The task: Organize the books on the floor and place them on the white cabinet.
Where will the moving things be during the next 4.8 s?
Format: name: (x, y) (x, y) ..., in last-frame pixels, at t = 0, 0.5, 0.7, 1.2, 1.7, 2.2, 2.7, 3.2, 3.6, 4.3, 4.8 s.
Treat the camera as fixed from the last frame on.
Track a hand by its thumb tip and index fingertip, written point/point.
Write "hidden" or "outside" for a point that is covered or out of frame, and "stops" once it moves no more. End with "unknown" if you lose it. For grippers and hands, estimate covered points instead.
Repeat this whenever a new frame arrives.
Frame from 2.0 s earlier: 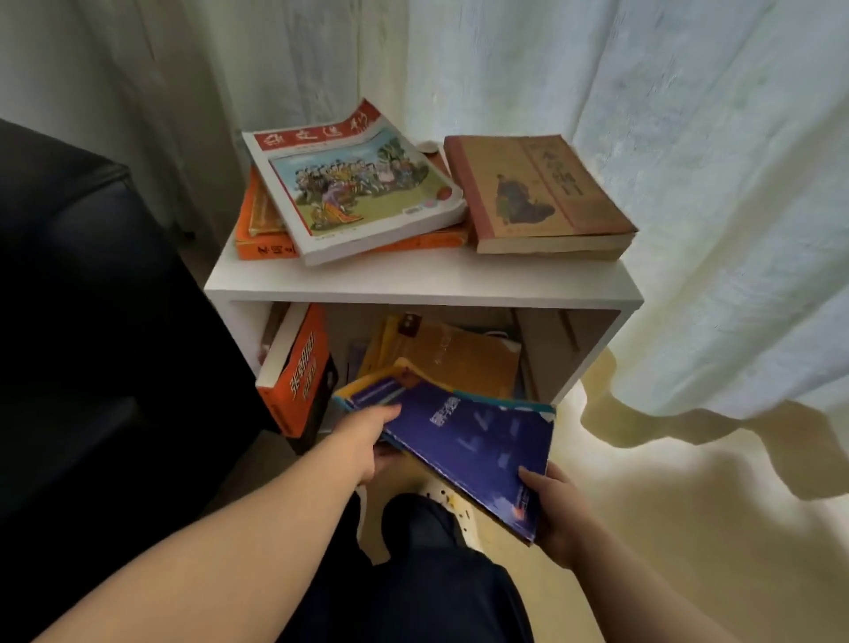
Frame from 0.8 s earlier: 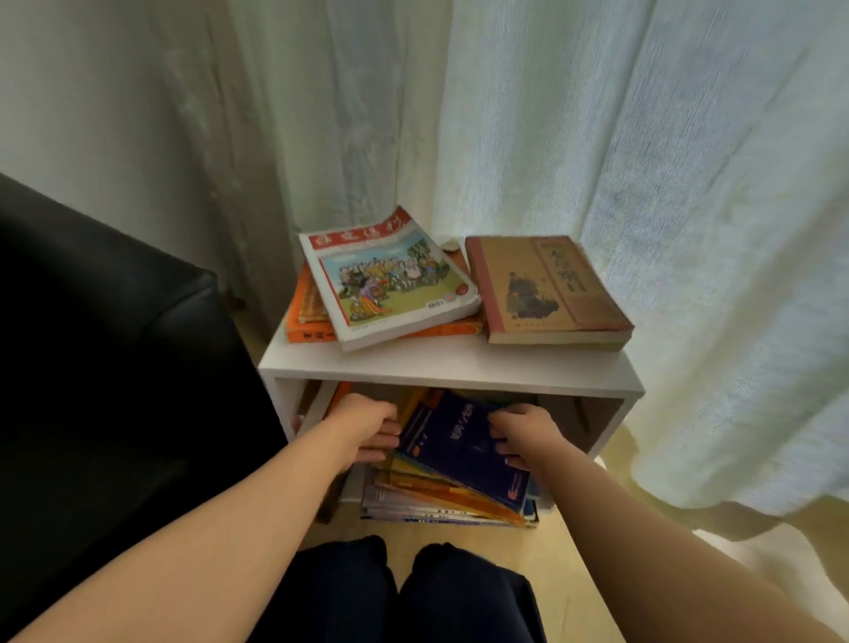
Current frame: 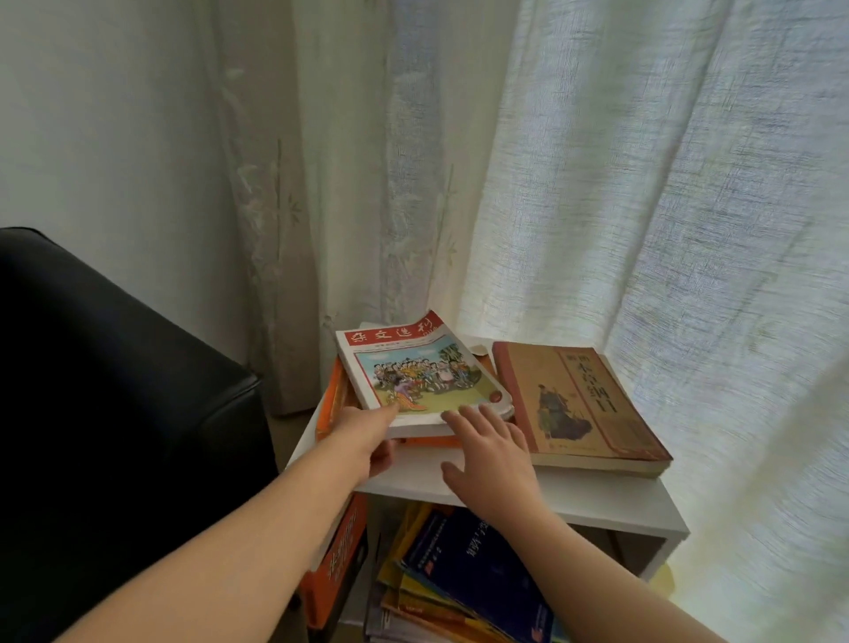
white magazine with red title and cartoon cover: (422, 375) (415, 392) (411, 383) (379, 325) (346, 318) (397, 375) (393, 347) (356, 378) (348, 446) (389, 578) (417, 548)
thin brown-orange textbook: (345, 395) (345, 395) (345, 395) (345, 395) (413, 396) (563, 315) (389, 402) (401, 446) (445, 509) (482, 620) (499, 563)
left hand: (400, 404)/(393, 414) (393, 411)/(376, 400) (371, 398)/(358, 379) (346, 354)/(360, 356) (311, 349)/(329, 351) (366, 400)/(347, 395) (369, 411)/(395, 426) (406, 493)/(394, 494) (357, 512)/(351, 504) (410, 610)/(397, 604) (441, 567)/(438, 579)
right hand: (442, 452)/(439, 398) (421, 448)/(423, 411) (488, 435)/(506, 396) (525, 436)/(532, 406) (442, 470)/(442, 447) (558, 332)/(552, 336) (398, 436)/(394, 448) (462, 474)/(500, 481) (501, 565)/(505, 550) outside (539, 591)/(556, 566)

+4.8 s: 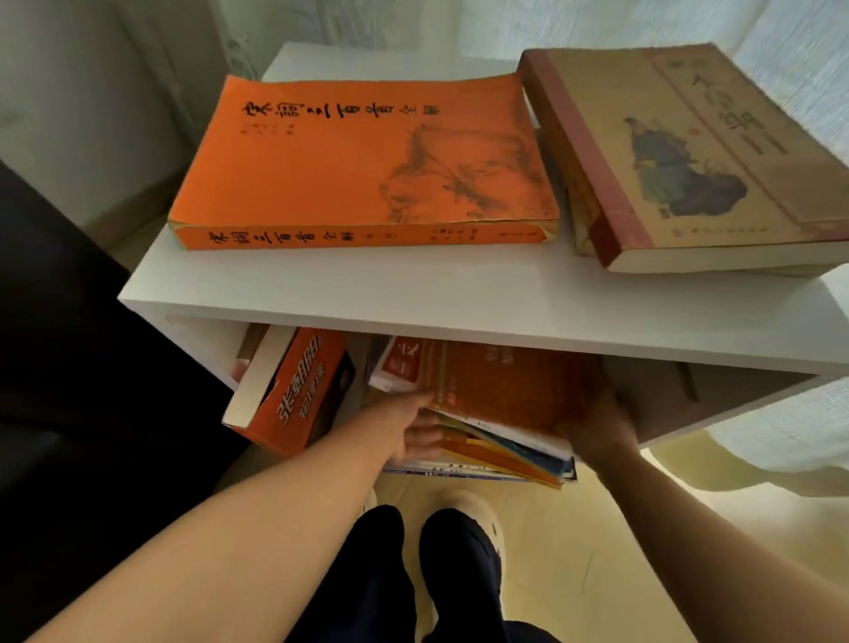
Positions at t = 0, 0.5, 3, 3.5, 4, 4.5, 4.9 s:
white magazine with red title and cartoon cover: (409, 371) (406, 374) (431, 374) (429, 370) (423, 361) stops
stack of thin books with yellow cover: (471, 460) (471, 460) (403, 407) (415, 422) (427, 456) (371, 443) (371, 443)
left hand: (437, 394)/(434, 405) (421, 400)/(420, 380) (345, 336)/(348, 349) (360, 357)/(354, 335) (391, 372)/(402, 342) (433, 194)/(456, 153) (417, 236)/(412, 190)
right hand: (560, 414)/(583, 385) (485, 432)/(500, 378) (492, 425)/(500, 393) (486, 451)/(508, 388) (485, 423)/(489, 379) (590, 280)/(559, 239) (574, 214)/(653, 142)

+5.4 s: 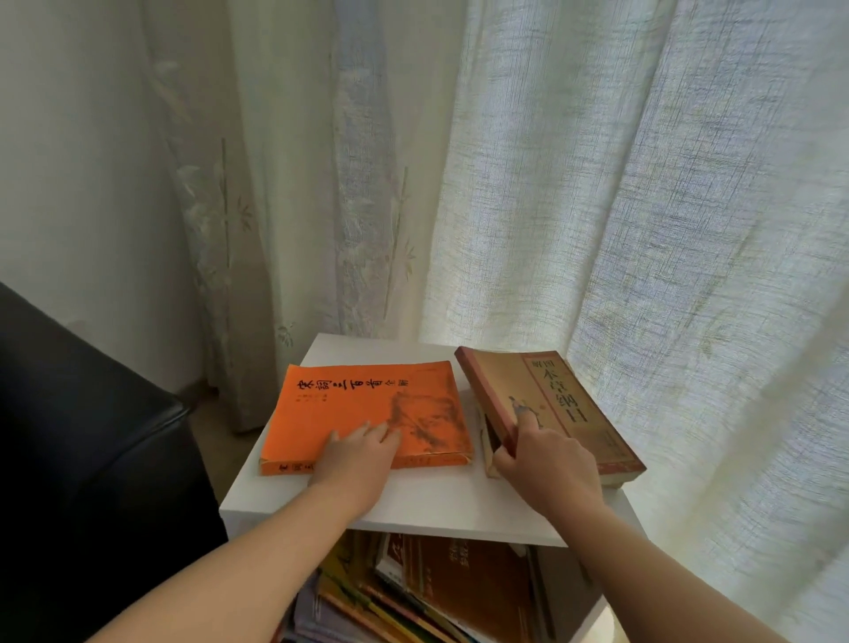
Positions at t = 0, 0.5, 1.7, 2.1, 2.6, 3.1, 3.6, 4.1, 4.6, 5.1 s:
thick orange poetry book: (369, 415) (374, 442) (388, 479) (383, 482) (382, 490) (369, 529) (423, 552) outside outside (446, 601)
tan book with robed figure and red spine: (549, 411) (546, 416) (356, 416) (375, 420) (394, 426) (392, 447) (468, 451) outside (458, 602) (463, 576)
left hand: (380, 453)/(398, 415) (425, 491)/(406, 440) (427, 490)/(405, 423) (327, 405)/(294, 384) (332, 429)/(298, 427) (325, 446)/(321, 453) (416, 443)/(416, 437) (492, 578)/outside (406, 602)/(394, 575) (406, 539)/(410, 538)
right hand: (500, 430)/(512, 417) (509, 487)/(524, 476) (492, 449)/(511, 427) (455, 433)/(459, 433) (460, 453)/(469, 453) (462, 468)/(493, 458) (466, 550)/(498, 474) outside outside/(461, 626) (492, 604)/(492, 569)

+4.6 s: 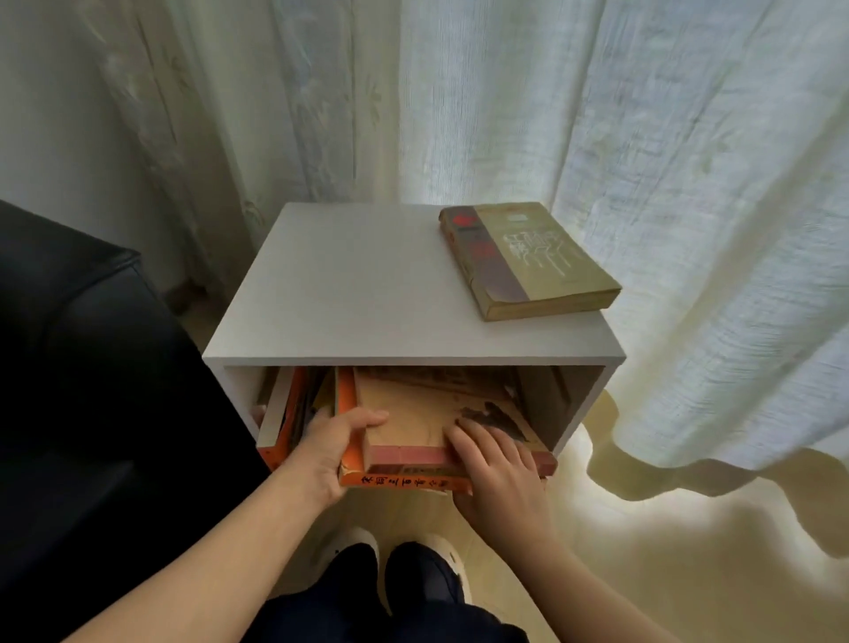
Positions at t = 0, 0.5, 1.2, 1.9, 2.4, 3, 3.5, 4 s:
thick orange poetry book: (411, 480) (439, 432) (464, 437) (464, 448) stops
tan book with robed figure and red spine: (444, 422) (454, 411) (476, 402) (468, 410) stops
olive book with gray stripe: (527, 257) (527, 257) (527, 257) (529, 254) (486, 282) (467, 329) (498, 371) (481, 498)
left hand: (393, 419)/(384, 405) (398, 385)/(400, 382) (442, 397)/(440, 389) (444, 332)/(430, 298) (409, 311)/(396, 280) (389, 401)/(414, 352) (432, 456)/(449, 417) (414, 524)/(451, 491)
right hand: (446, 505)/(446, 437) (481, 433)/(481, 408) (496, 428)/(489, 417) (471, 301)/(500, 261) (507, 386)/(503, 350) (526, 417)/(520, 366) (510, 453)/(522, 399) (500, 555)/(502, 502)

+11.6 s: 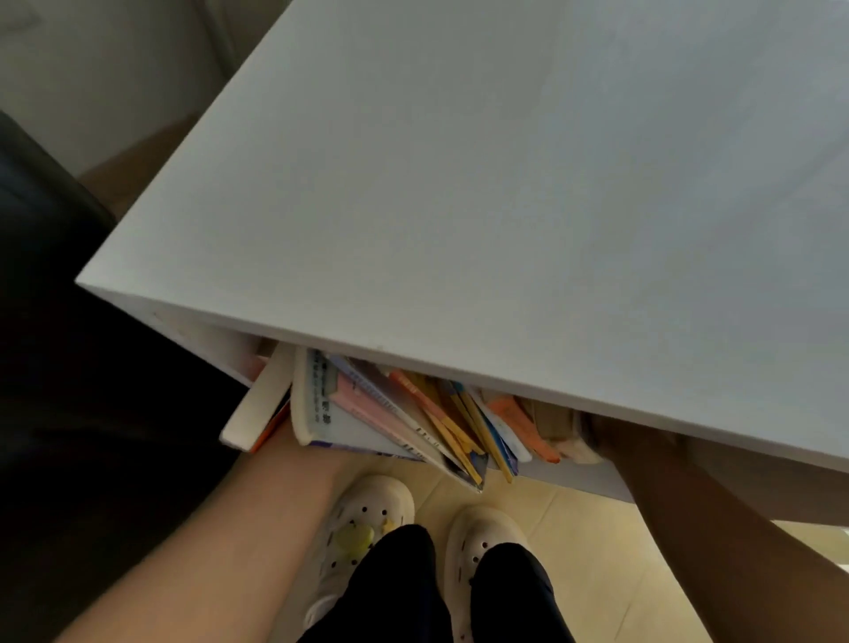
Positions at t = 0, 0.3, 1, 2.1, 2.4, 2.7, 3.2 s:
bunch of thin books with dark blue cover: hidden (481, 411) (505, 438) (490, 427) stops
white magazine with red title and cartoon cover: hidden (496, 407) (518, 433) (492, 393) (488, 389) stops
thick orange poetry book: hidden (522, 415) (535, 424) (523, 398) stops
tan book with robed figure and red spine: hidden (543, 410) (554, 397) (538, 372) (537, 372) (544, 374) (542, 376)
olive book with gray stripe: hidden (572, 426) (650, 426) (645, 425) (638, 424) stops
orange and black book with bold lettering: (263, 402) (263, 402) (263, 402) (255, 413) (256, 411) (293, 396) (326, 442)
stack of thin books with yellow cover: hidden (406, 405) (458, 443) (420, 417) (414, 412) stops

